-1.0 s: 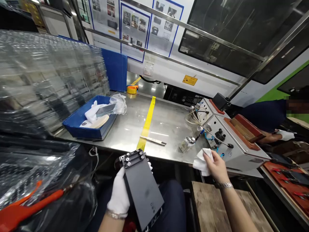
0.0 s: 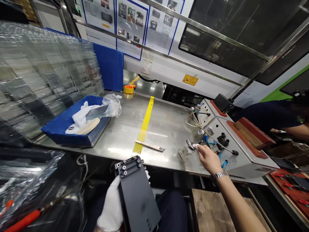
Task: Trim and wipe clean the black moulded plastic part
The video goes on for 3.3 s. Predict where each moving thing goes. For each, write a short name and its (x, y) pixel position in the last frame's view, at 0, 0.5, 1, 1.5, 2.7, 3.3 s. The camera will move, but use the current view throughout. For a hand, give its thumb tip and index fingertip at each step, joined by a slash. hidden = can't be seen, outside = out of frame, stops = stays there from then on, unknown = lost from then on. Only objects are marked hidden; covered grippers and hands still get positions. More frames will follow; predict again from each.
black moulded plastic part: (138, 197) (137, 201) (137, 196) (135, 192) (135, 210) (128, 214)
white wiping cloth: (196, 147) (195, 147) (197, 147) (196, 147) (161, 215) outside
left hand: (129, 172)/(142, 169) (130, 172)/(145, 170) (129, 173)/(143, 170) (130, 173)/(141, 169) (126, 171)/(144, 171) (120, 172)/(138, 171)
right hand: (196, 150)/(197, 147) (196, 151)/(196, 148) (195, 151)/(195, 148) (196, 150)/(196, 148) (169, 217)/(161, 213) outside

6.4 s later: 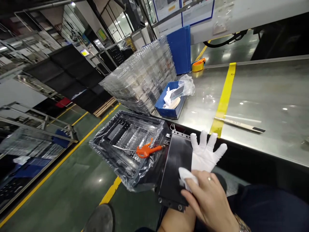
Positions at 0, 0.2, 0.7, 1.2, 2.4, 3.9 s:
black moulded plastic part: (177, 169) (179, 168) (184, 176) (185, 172) (196, 171) (208, 174)
white wiping cloth: (187, 177) (181, 188) (195, 158) (176, 208) (235, 208) (244, 221)
left hand: (192, 142)/(196, 130) (194, 144)/(199, 134) (192, 146)/(202, 137) (200, 147)/(208, 140) (195, 143)/(199, 144) (197, 142)/(216, 147)
right hand: (188, 188)/(185, 183) (184, 189)/(183, 184) (188, 174)/(188, 167) (182, 205)/(182, 202) (235, 215)/(235, 212) (261, 230)/(237, 218)

